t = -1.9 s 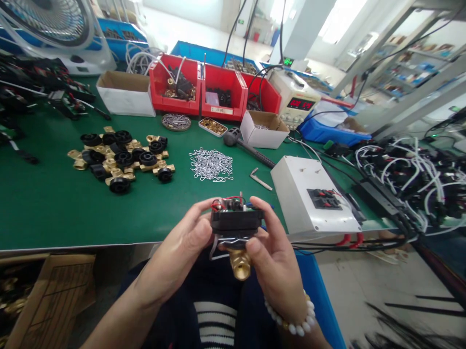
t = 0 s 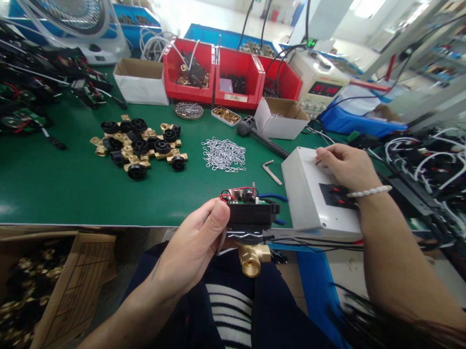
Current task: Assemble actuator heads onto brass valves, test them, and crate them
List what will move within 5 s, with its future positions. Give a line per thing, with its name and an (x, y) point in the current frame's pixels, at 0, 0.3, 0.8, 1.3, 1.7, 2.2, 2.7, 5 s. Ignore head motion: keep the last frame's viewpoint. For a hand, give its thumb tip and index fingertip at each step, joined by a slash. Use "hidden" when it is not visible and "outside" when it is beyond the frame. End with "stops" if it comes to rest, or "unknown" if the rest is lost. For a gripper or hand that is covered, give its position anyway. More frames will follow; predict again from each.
black actuator head with brass valve: (248, 228) (247, 228) (249, 228) (249, 227) (247, 225) (245, 223) (239, 217) (232, 213)
left hand: (232, 195)/(252, 197) (232, 195)/(251, 194) (231, 197)/(253, 196) (228, 194)/(256, 202) (227, 192)/(254, 196) (224, 193)/(255, 201) (215, 187)/(242, 192) (206, 186)/(242, 189)
right hand: (316, 152)/(316, 160) (312, 154)/(316, 161) (304, 161)/(310, 157) (314, 150)/(315, 162) (312, 144)/(314, 162) (313, 145)/(315, 162) (313, 143)/(314, 162) (307, 157)/(314, 165)

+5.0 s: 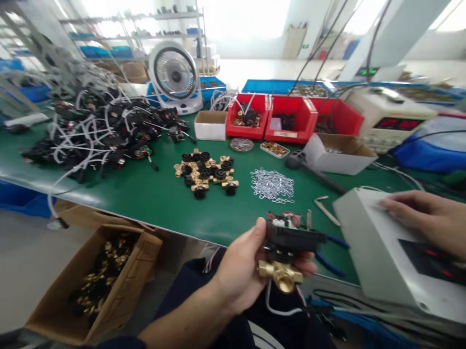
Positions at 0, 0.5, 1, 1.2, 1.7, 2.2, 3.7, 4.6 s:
black actuator head with brass valve: (287, 249) (284, 251) (284, 251) (284, 250) (264, 252) (264, 256) (268, 258) (278, 239)
left hand: (261, 217)/(299, 227) (262, 224)/(298, 239) (263, 227)/(296, 237) (259, 223)/(295, 236) (276, 240)/(302, 245) (273, 235)/(302, 248) (281, 244)/(308, 255) (256, 220)/(297, 226)

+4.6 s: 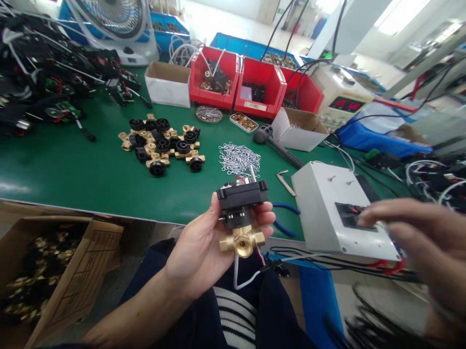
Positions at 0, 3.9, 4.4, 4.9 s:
black actuator head with brass valve: (242, 211) (308, 305) hidden hidden
right hand: (354, 244)/(337, 234) (322, 295)/(324, 295) (318, 274)/(315, 274) (298, 242)/(299, 256)

